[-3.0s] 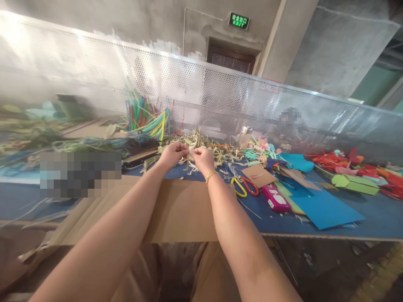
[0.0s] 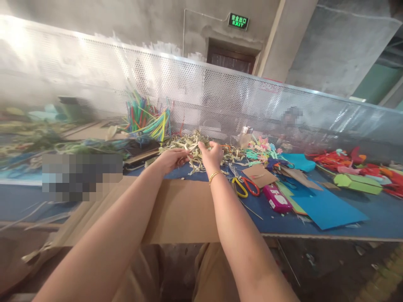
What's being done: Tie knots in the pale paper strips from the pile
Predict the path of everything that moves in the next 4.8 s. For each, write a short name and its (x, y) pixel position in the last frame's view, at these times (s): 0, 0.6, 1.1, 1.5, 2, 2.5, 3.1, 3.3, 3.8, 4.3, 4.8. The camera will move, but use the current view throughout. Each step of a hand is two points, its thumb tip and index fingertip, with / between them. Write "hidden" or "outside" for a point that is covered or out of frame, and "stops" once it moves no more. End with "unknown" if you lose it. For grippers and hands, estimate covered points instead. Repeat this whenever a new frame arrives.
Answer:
pale paper strip: (193, 149) (194, 150) (185, 148) (185, 150) (188, 143) (190, 145) (189, 145) (191, 145) (182, 145) (180, 144) (196, 147)
left hand: (193, 152)/(190, 155) (194, 153)/(192, 154) (187, 148)/(187, 145) (187, 149)/(187, 148) (188, 148)/(187, 144) (194, 150)/(192, 147) (193, 150)/(190, 150) (192, 150)/(189, 148) (188, 157)/(189, 158) unknown
right hand: (200, 143)/(207, 144) (199, 145)/(198, 149) (181, 155)/(182, 158) (182, 157)/(182, 162) (190, 148)/(189, 151) (192, 147)/(195, 151) (195, 146)/(198, 152) (198, 145)/(197, 152) (183, 151)/(183, 148) (181, 147)/(181, 147) (196, 145)/(196, 149)

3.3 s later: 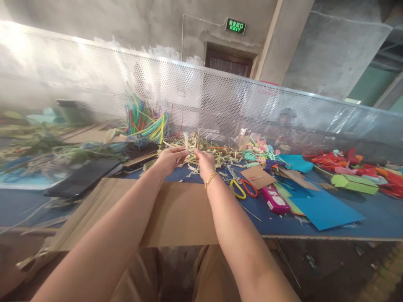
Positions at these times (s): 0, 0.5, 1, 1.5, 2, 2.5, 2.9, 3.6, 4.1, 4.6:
pale paper strip: (190, 148) (181, 148) (178, 147) (194, 149) (198, 148) (195, 147) (193, 148) (186, 149) (187, 152) (193, 150)
left hand: (191, 152)/(188, 150) (187, 159)/(187, 161) unknown
right hand: (196, 147)/(196, 154) (182, 153)/(182, 151) (180, 149)/(180, 150) (194, 148)/(194, 152) (198, 145)/(198, 149) (196, 145)/(195, 148) (192, 149)/(193, 151) (187, 152)/(188, 152) (189, 149)/(189, 150) (195, 151)/(195, 155)

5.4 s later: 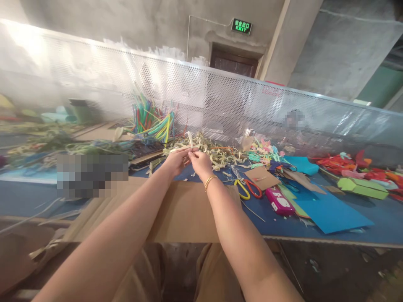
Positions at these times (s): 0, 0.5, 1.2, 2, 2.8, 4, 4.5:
pale paper strip: (191, 147) (191, 149) (191, 155) (192, 149) (195, 153) (197, 155) (198, 153)
right hand: (189, 153)/(189, 160) (188, 157)/(189, 160) (189, 158)/(188, 161) (189, 156)/(188, 163) (197, 155)/(196, 158) (197, 152)/(199, 156) (201, 151)/(200, 155)

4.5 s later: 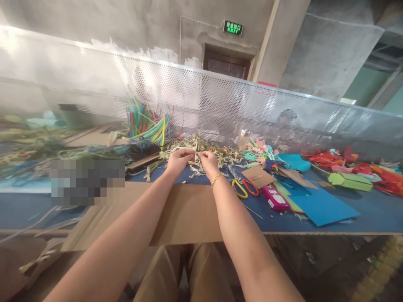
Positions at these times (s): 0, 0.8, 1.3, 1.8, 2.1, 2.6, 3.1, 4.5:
left hand: (194, 155)/(194, 154) (195, 156)/(193, 156) (193, 155)/(191, 158) (190, 153)/(186, 150) (189, 151)/(185, 152) (193, 153)/(191, 150) (186, 153)/(186, 153) (193, 154)/(191, 153)

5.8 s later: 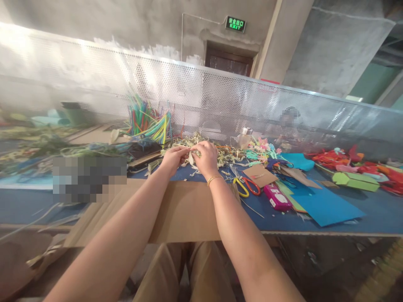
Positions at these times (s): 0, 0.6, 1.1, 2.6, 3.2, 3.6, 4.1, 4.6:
pale paper strip: (191, 154) (195, 146) (193, 146) (190, 152) (189, 150) (193, 147) (193, 152) (193, 148)

